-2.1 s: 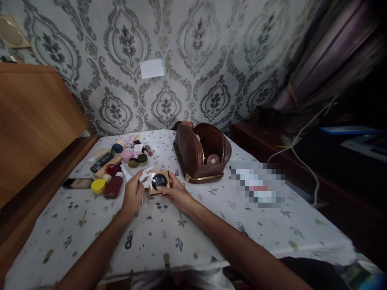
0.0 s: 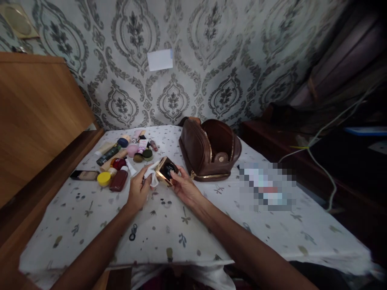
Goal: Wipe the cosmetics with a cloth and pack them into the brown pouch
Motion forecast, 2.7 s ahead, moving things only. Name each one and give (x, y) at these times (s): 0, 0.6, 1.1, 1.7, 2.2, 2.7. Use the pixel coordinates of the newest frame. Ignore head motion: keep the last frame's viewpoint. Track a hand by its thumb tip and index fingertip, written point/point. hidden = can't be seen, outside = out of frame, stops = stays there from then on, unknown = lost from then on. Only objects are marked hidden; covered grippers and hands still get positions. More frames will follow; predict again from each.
gold and black square compact: (167, 171) (169, 166) (181, 156) hidden hidden hidden
white wiping cloth: (152, 176) (158, 182) (160, 186) (164, 187) (166, 190) (167, 191)
left hand: (151, 174)/(154, 165) (155, 182)/(161, 172) (159, 182)/(160, 177) (162, 186)/(162, 179) (164, 187)/(165, 182) (165, 187)/(166, 182)
right hand: (170, 172)/(173, 167) (174, 168)/(173, 169) (190, 157)/(187, 155) (223, 129)/(215, 122) (215, 136)/(210, 129) (209, 140)/(210, 135)

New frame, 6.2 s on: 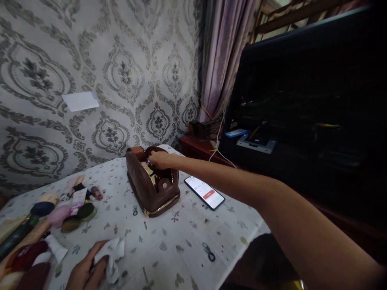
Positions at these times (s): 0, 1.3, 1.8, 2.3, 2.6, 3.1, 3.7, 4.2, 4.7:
white wiping cloth: (112, 255) (108, 255) (102, 255) (35, 276) (30, 280) outside outside (97, 260) (103, 244)
beige foundation bottle with black cap: hidden outside outside outside outside outside outside (79, 259) (100, 240)
left hand: (108, 256)/(110, 241) (103, 256)/(110, 250) (96, 258)/(103, 252) (27, 285)/(43, 266) outside/(26, 284) outside outside (81, 286)/(105, 245) (93, 267)/(111, 225)
right hand: (156, 168)/(152, 165) (155, 177)/(154, 176) (151, 173)/(154, 178) (153, 198)/(159, 200) (124, 248)/(124, 247) outside outside (103, 233)/(93, 246) (113, 223)/(106, 231)

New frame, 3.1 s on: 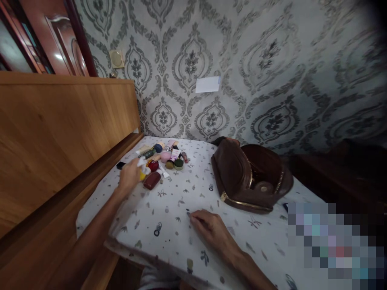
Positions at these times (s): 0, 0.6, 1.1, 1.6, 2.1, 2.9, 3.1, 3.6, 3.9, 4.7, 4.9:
white wiping cloth: (141, 163) (130, 169) (193, 194) (197, 189) (185, 187) (199, 182) (201, 184) (185, 179) (183, 185) (184, 182) (191, 185)
beige foundation bottle with black cap: (122, 166) (130, 171) (186, 185) (197, 186) (199, 190) (201, 195) (202, 196) (196, 193) (195, 191) (197, 191) (200, 191)
left hand: (137, 166)/(140, 163) (125, 173)/(132, 168) (182, 198)/(200, 190) (187, 195)/(206, 182) (187, 179)/(187, 186) (200, 194)/(204, 180) (199, 192)/(206, 186) (186, 175)/(186, 179) (186, 176)/(182, 186) (186, 182)/(190, 180) (189, 185)/(188, 189)
right hand: (192, 216)/(188, 221) (192, 215)/(190, 220) (196, 183)/(191, 185) (203, 182)/(198, 183) (199, 185)/(198, 185) (200, 184)/(199, 184) (198, 185)/(198, 186) (193, 190)/(190, 192) (196, 185)/(193, 187) (199, 184)/(193, 185) (201, 184)/(197, 185)

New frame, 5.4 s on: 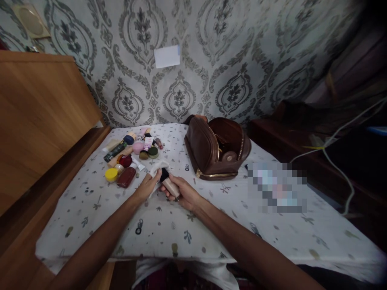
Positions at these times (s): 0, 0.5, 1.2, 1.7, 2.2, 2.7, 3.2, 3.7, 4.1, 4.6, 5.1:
white wiping cloth: (158, 172) (150, 170) (156, 175) (171, 175) (164, 179) (161, 171) (165, 170) (156, 178) (164, 172) (178, 181) (171, 177)
beige foundation bottle with black cap: (169, 184) (167, 189) (168, 188) (174, 188) (173, 178) (168, 187) (170, 182) (168, 177) (170, 174) (177, 166) (173, 167)
right hand: (166, 172)/(163, 182) (163, 175)/(161, 186) (164, 173)/(163, 185) (171, 170)/(169, 175) (172, 169)/(169, 171) (165, 178)/(160, 171) (164, 183)/(169, 168) (168, 174)/(172, 163) (172, 169)/(171, 164) (179, 164)/(178, 168) (176, 168)/(175, 169)

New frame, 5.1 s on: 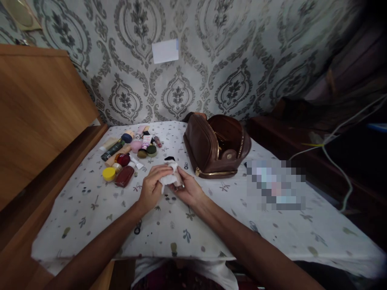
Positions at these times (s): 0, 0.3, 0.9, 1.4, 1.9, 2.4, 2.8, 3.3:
white wiping cloth: (170, 176) (174, 177) (165, 172) (174, 187) (177, 189) (169, 180) (180, 175) (172, 180)
beige foundation bottle with black cap: (172, 166) (175, 165) (175, 176) (177, 168) (180, 167) (179, 171) (181, 166) (178, 169)
left hand: (164, 178)/(175, 173) (166, 181)/(181, 176) (160, 178)/(172, 165) (171, 185)/(182, 186) (173, 188)/(186, 191) (165, 180)/(175, 171) (173, 189)/(188, 183) (166, 187)/(180, 183)
right hand: (175, 166)/(174, 167) (176, 165)/(176, 167) (173, 166)/(172, 167) (179, 163)/(177, 166) (180, 161)/(177, 165) (178, 163)/(175, 164) (183, 164)/(173, 164) (178, 164)/(175, 164)

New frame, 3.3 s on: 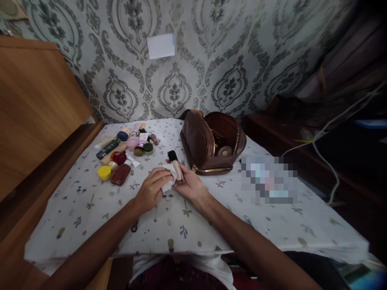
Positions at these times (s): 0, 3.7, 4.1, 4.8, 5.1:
white wiping cloth: (169, 177) (172, 191) (160, 182) (81, 147) (105, 149)
left hand: (163, 184)/(177, 180) (168, 186)/(171, 188) (156, 184)/(163, 183) (85, 149)/(93, 148) (108, 150)/(105, 148)
right hand: (175, 162)/(172, 162) (230, 133)/(225, 133) (170, 162)/(167, 163) (157, 203)/(154, 207) (141, 192)/(140, 199)

